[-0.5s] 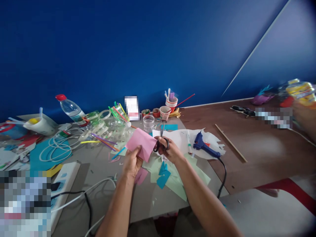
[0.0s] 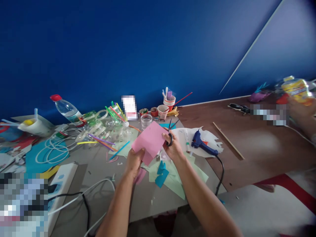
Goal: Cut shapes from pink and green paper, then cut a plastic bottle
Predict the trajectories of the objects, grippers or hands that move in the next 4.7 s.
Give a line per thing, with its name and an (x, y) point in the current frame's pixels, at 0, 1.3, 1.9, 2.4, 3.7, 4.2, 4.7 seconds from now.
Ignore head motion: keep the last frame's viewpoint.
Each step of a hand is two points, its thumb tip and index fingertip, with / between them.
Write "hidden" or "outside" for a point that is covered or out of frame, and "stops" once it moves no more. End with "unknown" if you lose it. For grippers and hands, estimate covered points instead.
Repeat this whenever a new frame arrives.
pink paper sheet: (150, 142) hidden (132, 144) (132, 144) (129, 154) (133, 152) (138, 149)
black-handled scissors: (170, 134) (172, 134) (170, 134) (167, 135) (182, 130) (180, 130) (177, 130)
white paper sheet with cut edges: (183, 138) (183, 138) (183, 138) (178, 139) (169, 127) (166, 127) (165, 127)
right hand: (163, 133)/(164, 128) (167, 131)/(170, 128) (164, 132)/(166, 129) (159, 135)/(162, 130) (175, 130)/(179, 125) (172, 131)/(176, 126) (171, 132)/(174, 126)

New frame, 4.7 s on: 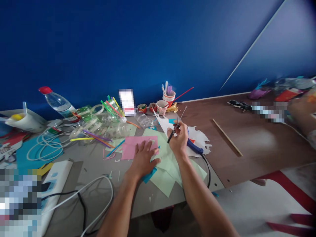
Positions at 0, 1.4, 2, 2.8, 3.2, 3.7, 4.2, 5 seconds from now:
pink paper sheet: (136, 146) (145, 139) (125, 136) (123, 137) (132, 138) (138, 143) (144, 138) (145, 135)
black-handled scissors: (176, 127) (163, 131) (155, 137) (157, 187) (167, 177) (165, 136) (158, 129) (166, 129)
white paper sheet with cut edges: (164, 124) (157, 125) (158, 129) (176, 128) stops
left hand: (157, 159)/(158, 150) (137, 142)/(134, 136) (123, 138)/(117, 135) (121, 138)/(117, 136) (129, 139)/(126, 135) (134, 147)/(134, 135) (137, 142)/(134, 132) (133, 140)/(126, 136)
right hand: (170, 129)/(174, 122) (158, 134)/(161, 126) (148, 141)/(151, 130) (160, 196)/(151, 179) (164, 186)/(158, 168) (158, 137)/(159, 133) (152, 133)/(152, 128) (159, 131)/(161, 123)

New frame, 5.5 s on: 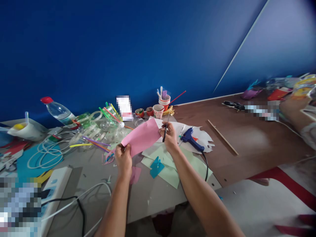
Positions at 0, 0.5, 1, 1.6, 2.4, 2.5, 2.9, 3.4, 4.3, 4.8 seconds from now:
pink paper sheet: (142, 137) (134, 133) (124, 137) (137, 136) (136, 137) (138, 135) (141, 136) (135, 140) (131, 136) (132, 136)
black-handled scissors: (166, 129) (159, 132) (156, 134) (160, 133) (153, 137) (153, 137) (166, 130) (158, 140) (147, 149) (146, 148)
left hand: (129, 144)/(127, 144) (125, 142)/(121, 142) (122, 143)/(120, 146) (126, 143)/(122, 143) (134, 143)/(129, 142) (138, 144)/(134, 142) (141, 147)/(137, 147) (133, 144)/(131, 145) (135, 146)/(133, 145) (136, 145)/(136, 144)
right hand: (160, 131)/(163, 123) (159, 133)/(152, 129) (154, 137)/(150, 128) (157, 133)/(151, 130) (146, 139)/(148, 133) (148, 139)/(150, 132) (159, 129)/(161, 128) (161, 145)/(149, 146) (145, 154)/(140, 152) (143, 155)/(138, 153)

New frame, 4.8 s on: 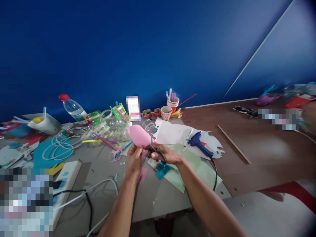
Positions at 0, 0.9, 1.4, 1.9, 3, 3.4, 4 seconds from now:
left hand: (144, 145)/(143, 144) (143, 146)/(142, 145) (142, 146)/(141, 145) (141, 146)/(140, 145) (140, 145)/(138, 144) (136, 145)/(134, 145) (135, 145)/(134, 146)
right hand: (151, 155)/(145, 153) (149, 154)/(148, 156) (148, 154)/(148, 156) (146, 156)/(149, 156) (145, 156)/(150, 157) (145, 156)/(149, 157) (146, 154)/(148, 159)

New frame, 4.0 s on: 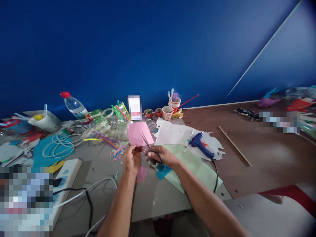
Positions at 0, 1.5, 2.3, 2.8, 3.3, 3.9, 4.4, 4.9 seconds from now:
pink paper sheet: (140, 134) (154, 139) (150, 139) (148, 139) stops
left hand: (136, 144)/(135, 145) (143, 144)/(141, 142) (139, 142)/(136, 143) (138, 141)/(136, 142) stops

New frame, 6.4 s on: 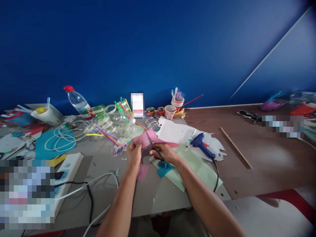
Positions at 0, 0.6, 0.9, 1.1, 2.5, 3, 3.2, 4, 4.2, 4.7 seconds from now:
pink paper sheet: (157, 140) (165, 145) (173, 133) (176, 133) (175, 144) (163, 145) (168, 144) (179, 151) stops
black-handled scissors: (154, 147) (154, 146) (164, 136) (166, 136) (163, 137) (157, 153) (158, 147) (153, 148) stops
small pink paper piece: hidden hidden (147, 143) (152, 146) (146, 139) (139, 137) (138, 136) (138, 137) (139, 136) (141, 137)
left hand: (142, 140)/(142, 142) (144, 141)/(144, 142) (148, 142)/(148, 142) (154, 146)/(152, 140) (148, 142)/(143, 141) (141, 139)/(136, 140) (141, 139)/(138, 141) (143, 140)/(139, 142) (143, 140)/(140, 142) (146, 141)/(142, 143)
right hand: (148, 153)/(151, 154) (149, 152)/(152, 152) (158, 139)/(156, 138) (158, 140)/(158, 135) (155, 140)/(157, 138) (148, 154)/(148, 150) (158, 141)/(153, 141) (147, 151)/(149, 149) (146, 152)/(149, 150) (147, 149)/(150, 145)

